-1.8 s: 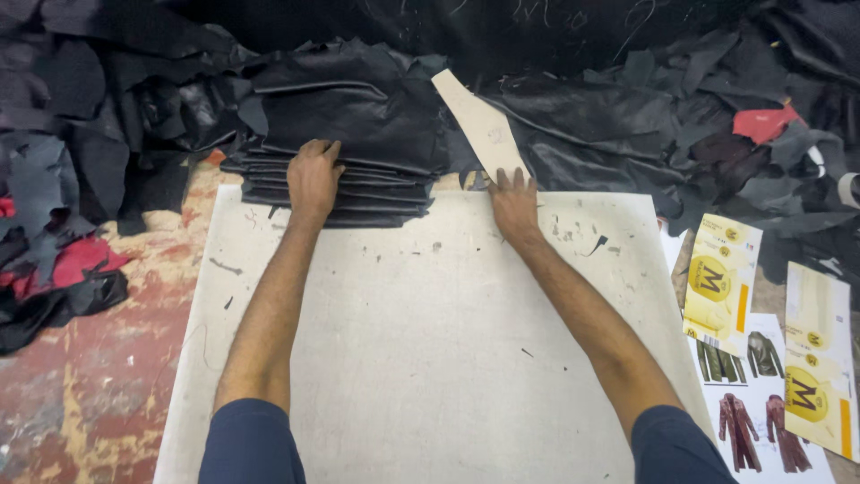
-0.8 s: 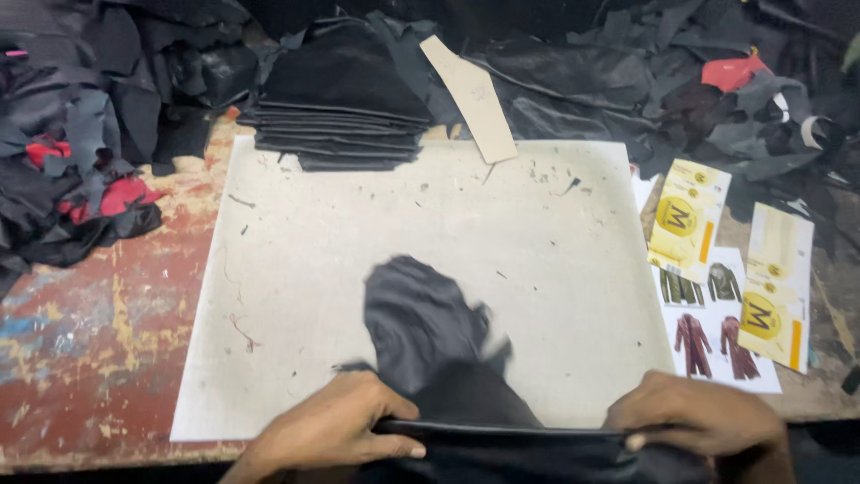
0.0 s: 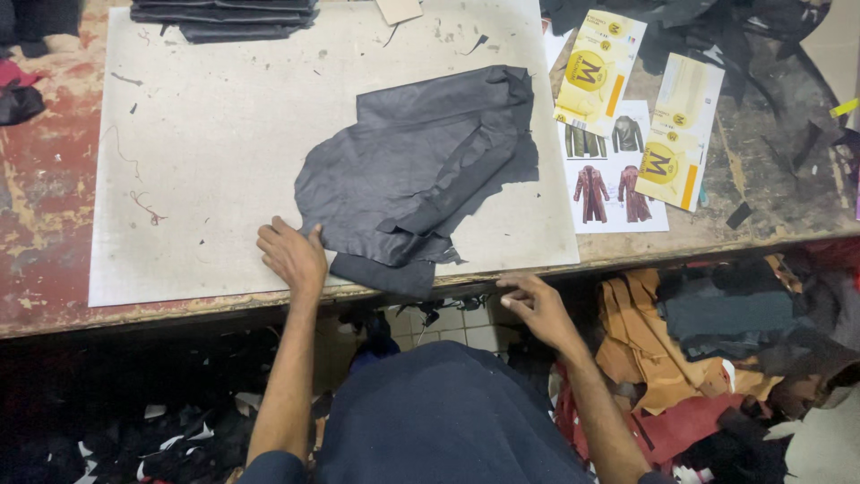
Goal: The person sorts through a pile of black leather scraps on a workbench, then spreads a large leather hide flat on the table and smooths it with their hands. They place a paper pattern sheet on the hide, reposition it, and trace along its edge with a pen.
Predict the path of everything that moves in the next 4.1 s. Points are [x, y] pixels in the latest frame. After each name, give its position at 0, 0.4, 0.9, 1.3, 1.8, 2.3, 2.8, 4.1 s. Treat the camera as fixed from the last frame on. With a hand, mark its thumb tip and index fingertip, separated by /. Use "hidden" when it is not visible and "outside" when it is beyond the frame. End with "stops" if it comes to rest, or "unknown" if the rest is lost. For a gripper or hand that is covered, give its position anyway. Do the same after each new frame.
black leather hide: [410, 175] [426, 168] [599, 248] [540, 107] [418, 95] [420, 171] [388, 189] [375, 175]
left hand: [320, 230]/[286, 225] [351, 169]/[356, 177] [433, 253]/[456, 250] [273, 74]/[332, 46] [218, 89]/[202, 85] [225, 239]/[204, 235] [184, 229]/[165, 233] [164, 253]/[163, 260]
right hand: [504, 299]/[501, 280] [458, 308]/[429, 292] [755, 344]/[787, 324] outside [561, 227]/[583, 190] [536, 326]/[551, 292] [525, 308]/[538, 280] [464, 138]/[477, 96]

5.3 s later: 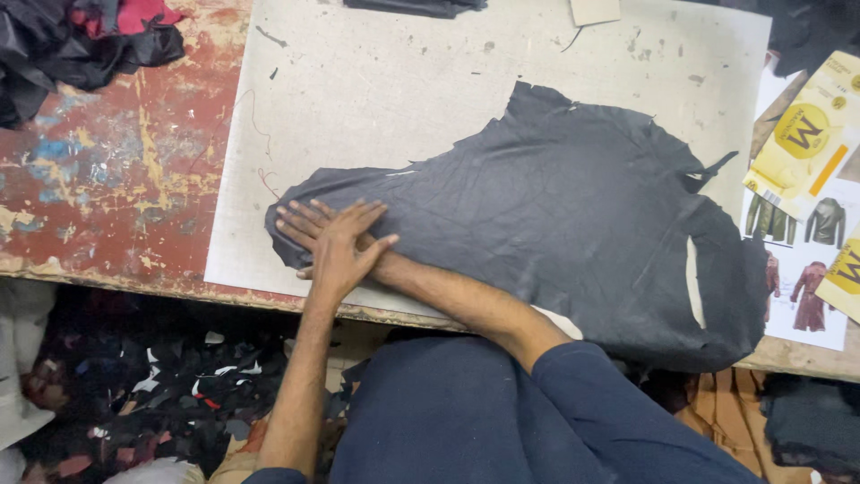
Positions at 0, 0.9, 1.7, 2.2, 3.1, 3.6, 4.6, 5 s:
short yellow Magnum pattern card: [810, 132] [810, 132] [826, 126] [795, 117] [404, 185] [385, 194] [381, 190] [381, 186]
left hand: [381, 239]/[369, 205] [425, 197]/[358, 180] [585, 263]/[559, 222] [517, 329]/[480, 286] [378, 397]/[386, 332] [369, 413]/[372, 350] [425, 399]/[427, 345] [427, 405]/[430, 351]
right hand: [290, 272]/[270, 220] [805, 175]/[854, 159] [761, 166]/[846, 143] [808, 109]/[836, 78] [418, 151]/[388, 132] [397, 208]/[377, 182] [386, 221]/[367, 184] [385, 219]/[366, 182]

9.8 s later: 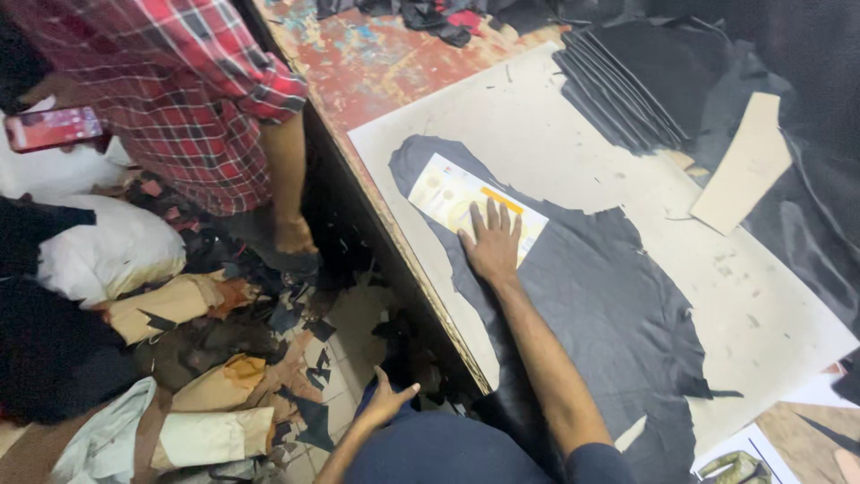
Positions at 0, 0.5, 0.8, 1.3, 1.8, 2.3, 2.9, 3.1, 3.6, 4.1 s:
left hand: [421, 378]/[371, 355] [394, 330]/[356, 317] [445, 384]/[408, 355] [373, 340]/[396, 348] [366, 346]/[386, 357] [427, 314]/[432, 304] [418, 209]/[425, 192] [417, 210]/[424, 192] [413, 213]/[419, 195] [416, 209]/[418, 198]

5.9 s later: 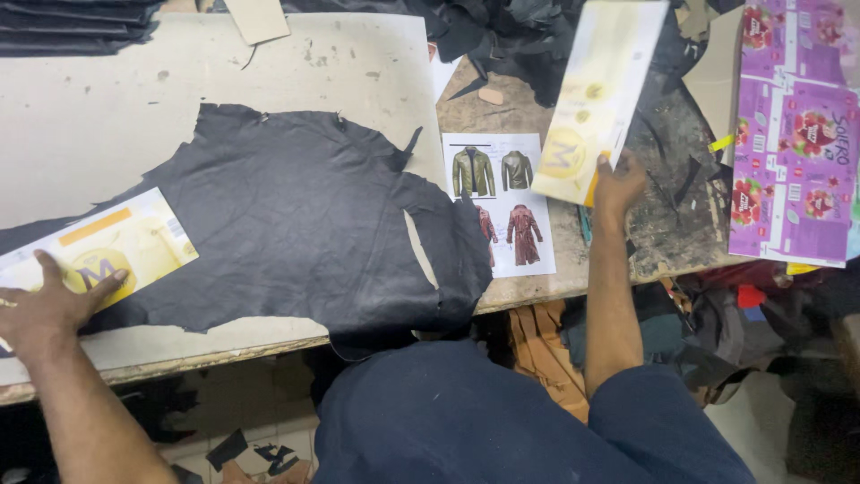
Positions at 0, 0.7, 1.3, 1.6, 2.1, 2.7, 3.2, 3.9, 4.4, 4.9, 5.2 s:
short yellow Magnum pattern card: [91, 262] [78, 263] [72, 263] [72, 263] [72, 263] [72, 263] [85, 261] stops
long yellow Magnum pattern card: [599, 101] [491, 93] [281, 321] [128, 466] [46, 423] outside stops
large white cutting mat: [181, 175] [181, 175] [181, 175] [192, 164] [157, 186] [180, 173] stops
teal pen-like tool: [585, 226] [585, 226] [585, 226] [585, 226] [585, 226] [585, 226] [585, 226] [585, 226] [349, 233] [20, 244] outside
left hand: [145, 265]/[32, 227] [132, 260]/[33, 243] outside outside outside outside [119, 265]/[52, 255] [136, 271]/[50, 268] [130, 265]/[45, 262] [129, 280]/[18, 274] [127, 283]/[4, 278]
right hand: [598, 153]/[610, 144] [509, 159]/[512, 140] [355, 305]/[345, 281] [218, 402]/[206, 380] [119, 398]/[130, 365] [123, 483]/[118, 460] [259, 396]/[252, 374] [555, 199]/[561, 182] [577, 171]/[587, 163] [82, 238]/[55, 233] [13, 263]/outside

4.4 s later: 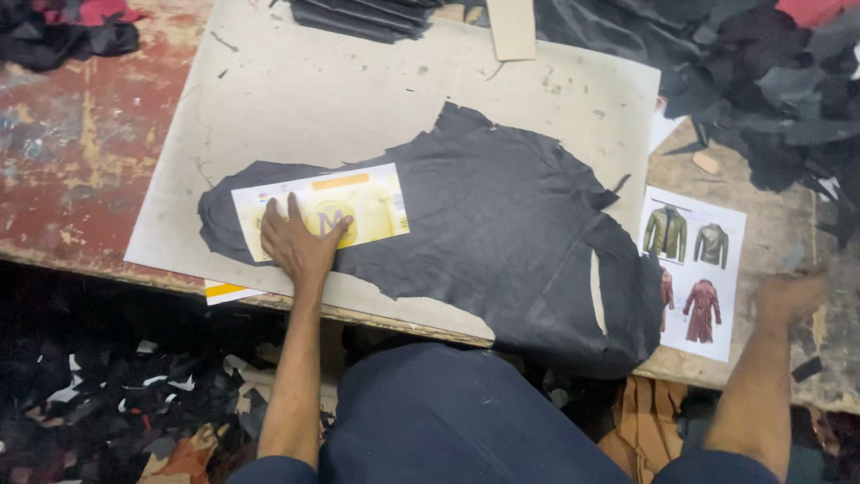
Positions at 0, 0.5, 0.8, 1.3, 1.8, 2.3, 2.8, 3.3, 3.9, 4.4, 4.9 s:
short yellow Magnum pattern card: [321, 211] [324, 212] [326, 211] [329, 214] [326, 217] [326, 212] [320, 214] [342, 215] [339, 213] [327, 212] [326, 213]
teal pen-like tool: [545, 251] [302, 184] [249, 189] [256, 196] [434, 156] [455, 151] [266, 234] [254, 212] [283, 255] [273, 249] [379, 237]
left hand: [346, 221]/[290, 199] [340, 233]/[271, 202] [339, 235]/[263, 203] [339, 239]/[258, 206] [337, 243]/[250, 210] [339, 233]/[258, 201] [267, 185]/[274, 180] [310, 182]/[334, 182] [298, 196]/[330, 189] [272, 212]/[309, 191] [265, 230]/[304, 196]
right hand: [778, 264]/[792, 260] [329, 190]/[316, 181] [272, 193]/[255, 181] [268, 200]/[257, 188] [407, 175]/[390, 166] [442, 165]/[418, 153] [282, 243]/[282, 228] [267, 221]/[269, 207] [314, 267]/[295, 255] [294, 264]/[276, 256] [397, 243]/[369, 238]

